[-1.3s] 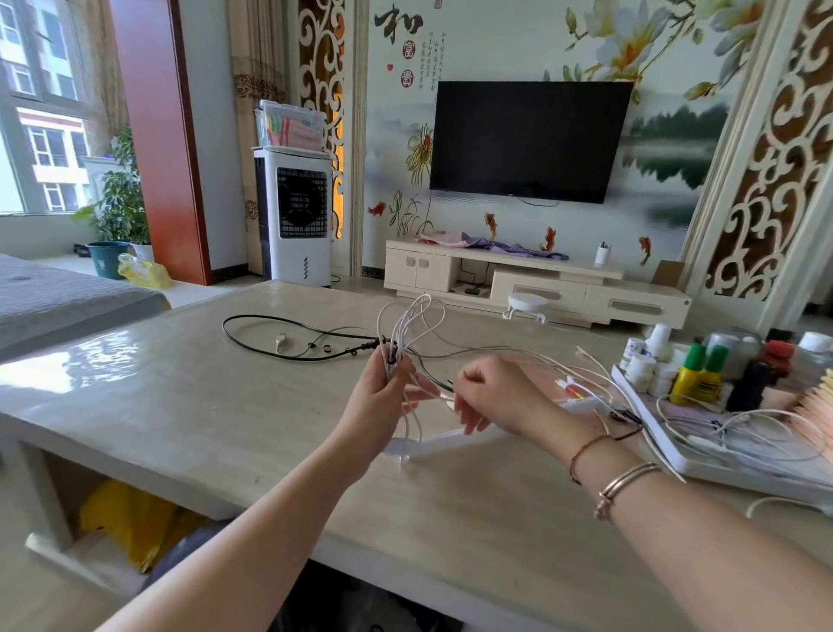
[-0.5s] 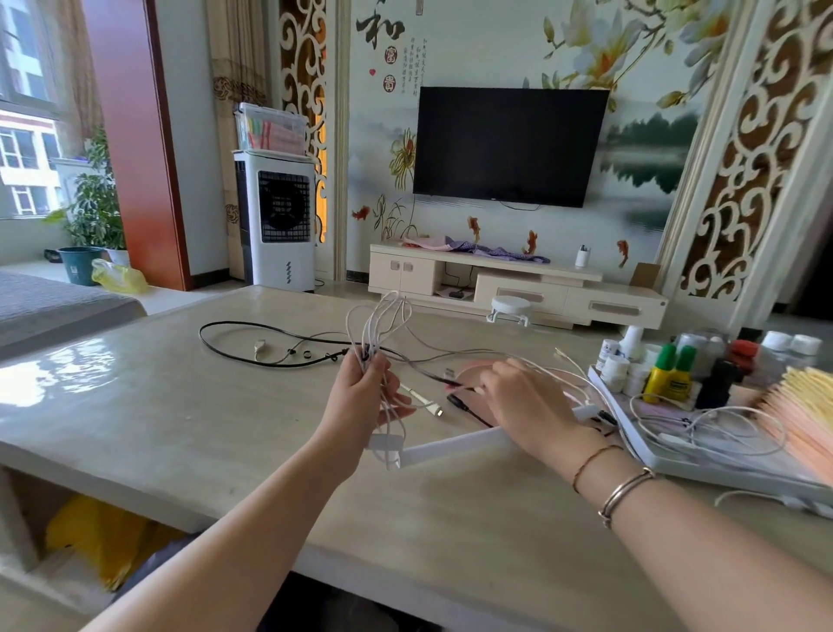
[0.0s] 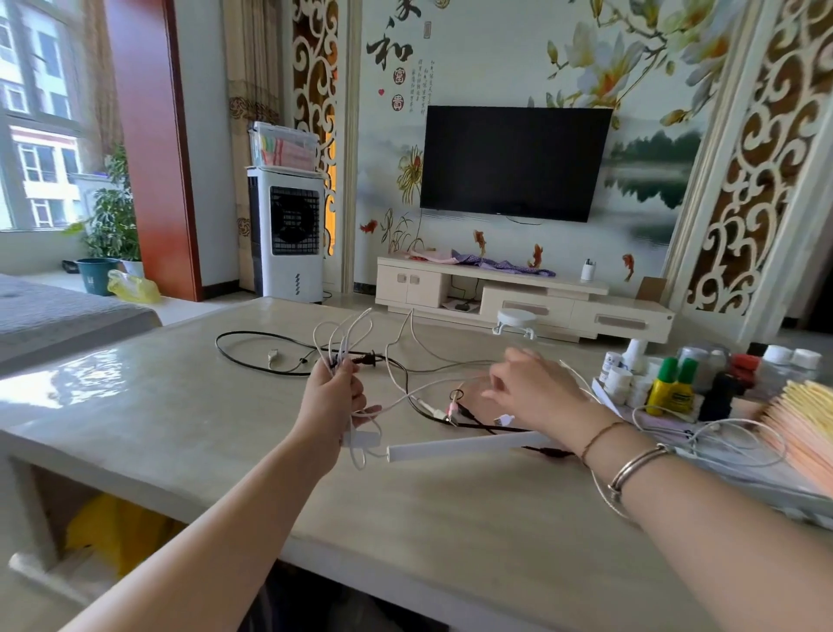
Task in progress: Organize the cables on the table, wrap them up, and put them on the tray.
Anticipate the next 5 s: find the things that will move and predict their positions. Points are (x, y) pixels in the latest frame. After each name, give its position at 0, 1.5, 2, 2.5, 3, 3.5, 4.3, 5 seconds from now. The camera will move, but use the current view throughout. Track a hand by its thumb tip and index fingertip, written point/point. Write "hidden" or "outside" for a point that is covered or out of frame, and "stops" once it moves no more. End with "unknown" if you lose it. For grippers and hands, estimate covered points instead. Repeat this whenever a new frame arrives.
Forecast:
white light bar with white cord: (416, 443) (436, 449) (450, 443) (453, 418) (440, 441) (436, 454) (427, 460) (438, 454)
left hand: (350, 358)/(356, 368) (405, 394)/(401, 401) (452, 454)/(429, 421) (420, 446)/(417, 409) (398, 455)/(391, 419) (420, 378)/(413, 395) (397, 364)/(401, 383) (429, 365)/(448, 375)
right hand: (481, 384)/(501, 390) (488, 422)/(474, 418) (486, 413)/(500, 413) (559, 372)/(554, 363) (562, 368)/(541, 380) (523, 376)/(531, 404) (447, 401)/(450, 411) (435, 358)/(438, 354)

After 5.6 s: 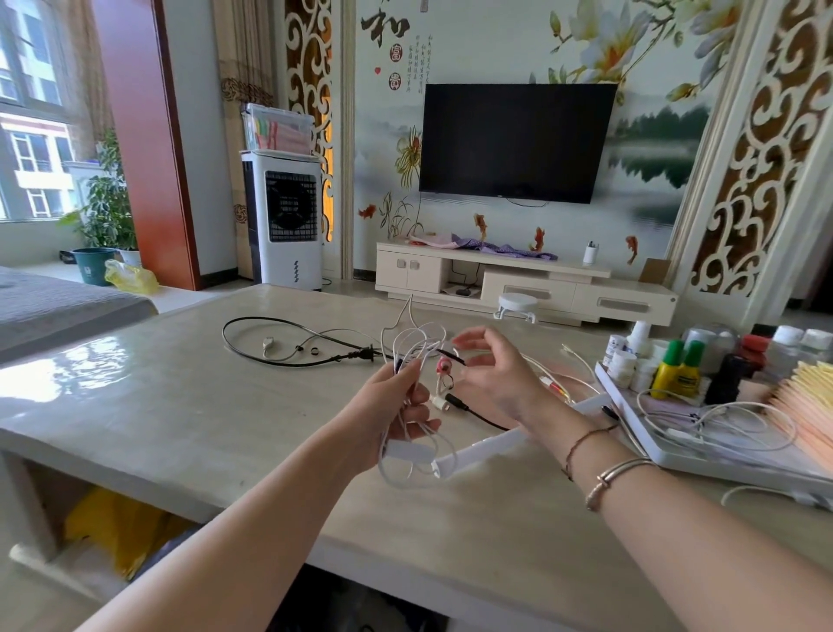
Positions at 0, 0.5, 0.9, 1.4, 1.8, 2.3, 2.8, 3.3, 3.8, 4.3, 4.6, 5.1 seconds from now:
white light bar with white cord: (436, 450) (425, 447) (448, 445) (448, 439) (451, 448) (447, 452) (448, 451) (449, 453) (424, 443) (432, 453) (445, 448) (478, 439)
left hand: (424, 361)/(419, 378) (405, 356)/(413, 372) (424, 345)/(428, 361) (412, 339)/(419, 357) (436, 358)/(441, 365) (450, 373)/(455, 383) (438, 384)/(438, 393) (461, 379)/(445, 387) (372, 345)/(366, 363) (421, 350)/(419, 371) (427, 344)/(431, 365) (490, 355)/(484, 379)
right hand: (456, 367)/(452, 345) (445, 357)/(451, 366) (466, 330)/(476, 351) (492, 308)/(469, 333) (463, 334)/(441, 347) (452, 346)/(455, 356) (435, 371)/(435, 372) (451, 388)/(453, 391) (459, 358)/(479, 393) (417, 379)/(422, 377) (458, 360)/(468, 366) (559, 393)/(580, 395)

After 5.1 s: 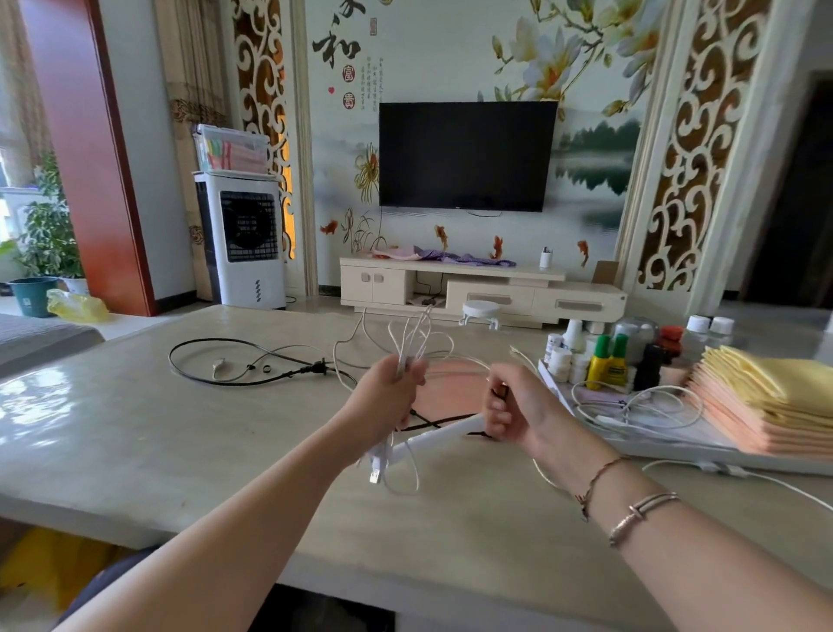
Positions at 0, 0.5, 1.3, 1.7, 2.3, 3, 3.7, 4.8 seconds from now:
white light bar with white cord: (416, 439) (472, 422) (586, 410) (658, 432) (655, 433) (670, 435) (686, 436) (665, 446)
left hand: (424, 359)/(419, 383) (443, 437)/(429, 405) (589, 422)/(560, 412) (658, 418)/(631, 417) (664, 411)/(633, 409) (680, 424)/(646, 413) (682, 421)/(674, 403) (643, 427)/(649, 422)
right hand: (489, 390)/(505, 390) (508, 424)/(506, 419) (654, 389)/(638, 389) (712, 442)/(704, 437) (715, 434)/(698, 434) (724, 430)/(699, 430) (736, 436)/(724, 439) (692, 383)/(683, 380)

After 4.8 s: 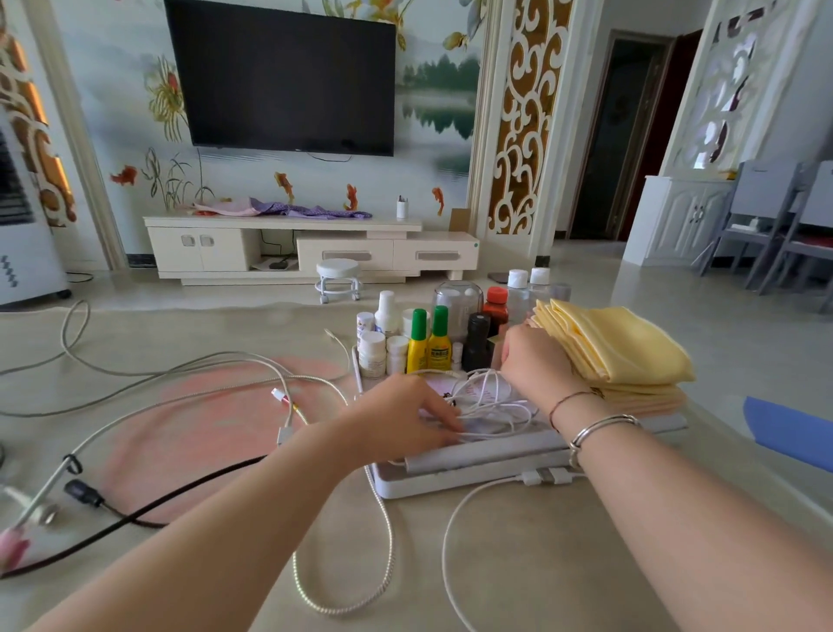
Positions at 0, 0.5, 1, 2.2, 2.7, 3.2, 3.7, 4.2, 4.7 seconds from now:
white light bar with white cord: (492, 437) (486, 435) (419, 415) (419, 415) (419, 415) (419, 415) (419, 415) (419, 415) hidden
black power cord: (137, 512) (137, 512) (137, 512) outside outside outside outside outside outside
left hand: (459, 437)/(467, 425) (453, 415)/(463, 410) (299, 384)/(329, 383) outside outside outside outside outside outside
right hand: (516, 357)/(508, 354) (520, 345)/(506, 343) (398, 347)/(379, 359) outside outside outside outside outside outside

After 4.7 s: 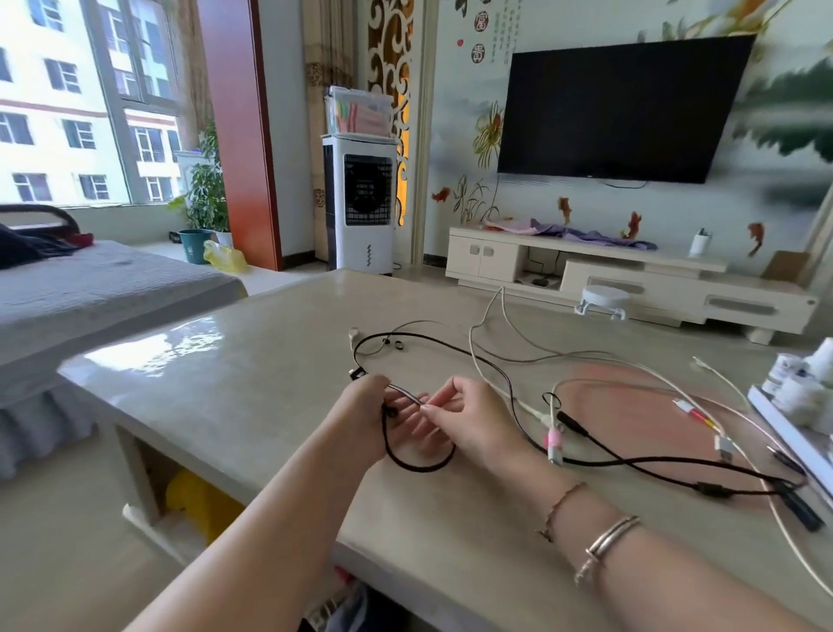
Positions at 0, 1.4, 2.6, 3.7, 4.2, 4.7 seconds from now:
black power cord: (414, 397) (410, 335) (366, 365) (400, 385) (378, 394) (418, 372)
cream USB cable: (527, 354) (527, 354) (527, 354) (488, 318) (477, 333) (536, 351)
left hand: (393, 396)/(404, 396) (394, 312)/(414, 330) (365, 299)/(366, 328) (407, 342)/(411, 356) (383, 348)/(384, 363) (432, 326)/(432, 351)
right hand: (424, 406)/(432, 410) (454, 306)/(459, 318) (443, 391)/(457, 375) (435, 377)/(442, 359) (403, 391)/(421, 368) (622, 387)/(601, 374)

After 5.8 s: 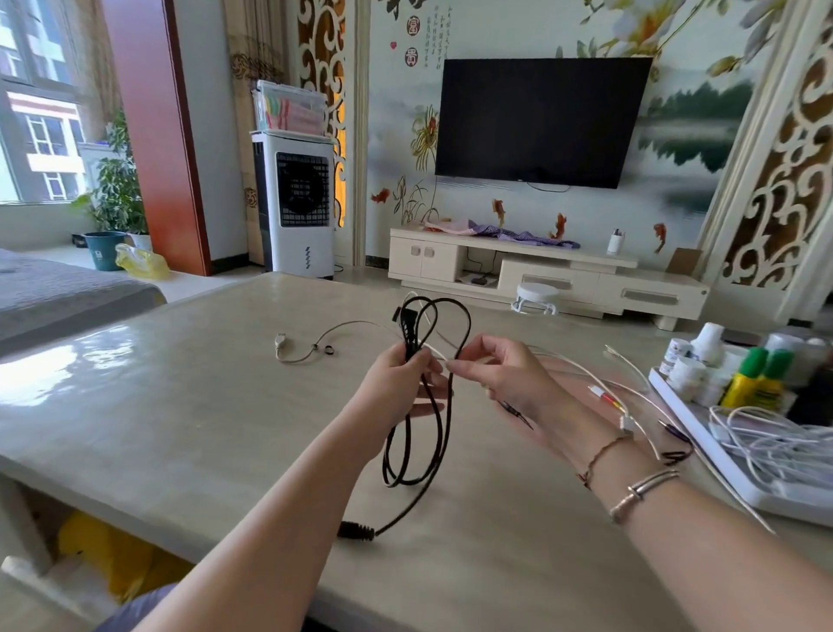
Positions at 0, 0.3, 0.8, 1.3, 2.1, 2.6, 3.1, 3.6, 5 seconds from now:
black power cord: (423, 391) (436, 399) (387, 367) (380, 363) (443, 379) (463, 391) (444, 383) (452, 388) (450, 372)
left hand: (427, 349)/(439, 364) (449, 358)/(459, 364) (385, 330)/(396, 327) (370, 331)/(378, 323) (460, 357)/(461, 347) (488, 386)/(492, 365) (456, 357)/(470, 364) (476, 369)/(485, 377) (456, 343)/(454, 355)
right hand: (444, 360)/(457, 362) (452, 361)/(464, 364) (468, 416)/(455, 398) (423, 455)/(378, 431) (484, 354)/(480, 385) (483, 369)/(489, 373) (455, 396)/(449, 382) (464, 406)/(459, 392) (488, 369)/(500, 377)

